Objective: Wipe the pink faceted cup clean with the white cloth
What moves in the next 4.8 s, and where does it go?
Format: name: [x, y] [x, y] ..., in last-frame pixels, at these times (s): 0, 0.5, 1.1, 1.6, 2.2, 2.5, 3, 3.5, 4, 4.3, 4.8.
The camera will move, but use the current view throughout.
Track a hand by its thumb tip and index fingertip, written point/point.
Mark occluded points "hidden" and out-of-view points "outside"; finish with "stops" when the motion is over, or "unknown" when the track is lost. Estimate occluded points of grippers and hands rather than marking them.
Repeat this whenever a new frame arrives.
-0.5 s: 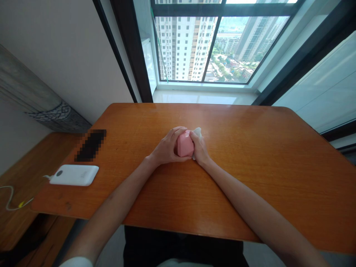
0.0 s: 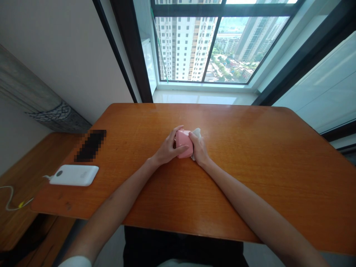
left hand: [188, 147]/[183, 128] [189, 161]/[188, 130] [187, 146]/[183, 128] [189, 158]/[187, 131] [184, 138]/[183, 130] [187, 161]/[187, 132] [188, 160]/[187, 132] [190, 154]/[183, 126] [187, 161]/[186, 130] [190, 154]/[184, 129] [187, 161]/[186, 128]

